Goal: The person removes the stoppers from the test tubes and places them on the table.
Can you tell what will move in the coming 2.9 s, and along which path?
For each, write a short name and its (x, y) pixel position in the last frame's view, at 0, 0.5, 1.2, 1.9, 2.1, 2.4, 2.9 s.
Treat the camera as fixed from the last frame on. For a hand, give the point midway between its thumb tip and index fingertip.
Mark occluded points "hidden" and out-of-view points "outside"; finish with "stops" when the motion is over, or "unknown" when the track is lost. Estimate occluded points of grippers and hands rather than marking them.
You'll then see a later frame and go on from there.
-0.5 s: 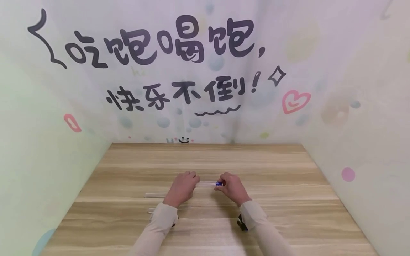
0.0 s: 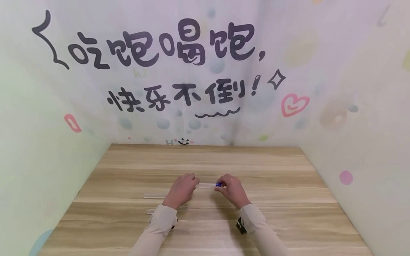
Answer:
clear glass test tube: (200, 185) (198, 187) (198, 185) (197, 183) (190, 182) (183, 181) (177, 181)
blue test tube stopper: (219, 185) (217, 188) (217, 186) (220, 183) (223, 182) (230, 181) (237, 181)
left hand: (194, 185) (192, 186) (192, 185) (188, 182) (185, 180) (178, 179) (171, 179)
right hand: (215, 187) (213, 191) (214, 188) (217, 183) (221, 182) (227, 181) (235, 182)

